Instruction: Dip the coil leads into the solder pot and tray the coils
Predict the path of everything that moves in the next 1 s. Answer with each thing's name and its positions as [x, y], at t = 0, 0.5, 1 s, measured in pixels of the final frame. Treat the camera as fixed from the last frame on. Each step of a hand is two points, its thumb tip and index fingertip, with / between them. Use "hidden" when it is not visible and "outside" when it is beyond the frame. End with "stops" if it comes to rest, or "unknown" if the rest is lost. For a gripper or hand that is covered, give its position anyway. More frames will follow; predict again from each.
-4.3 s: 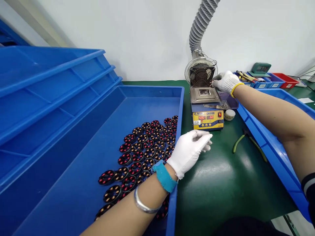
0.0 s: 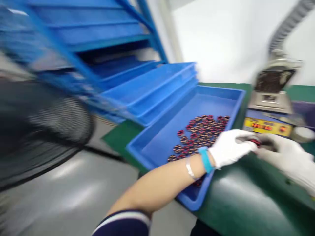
left hand: [262, 150]/[263, 142] [262, 146]/[254, 136] [261, 148]/[254, 138]
right hand: [257, 154]/[255, 146] [259, 148]/[255, 137] [259, 152]/[252, 138]

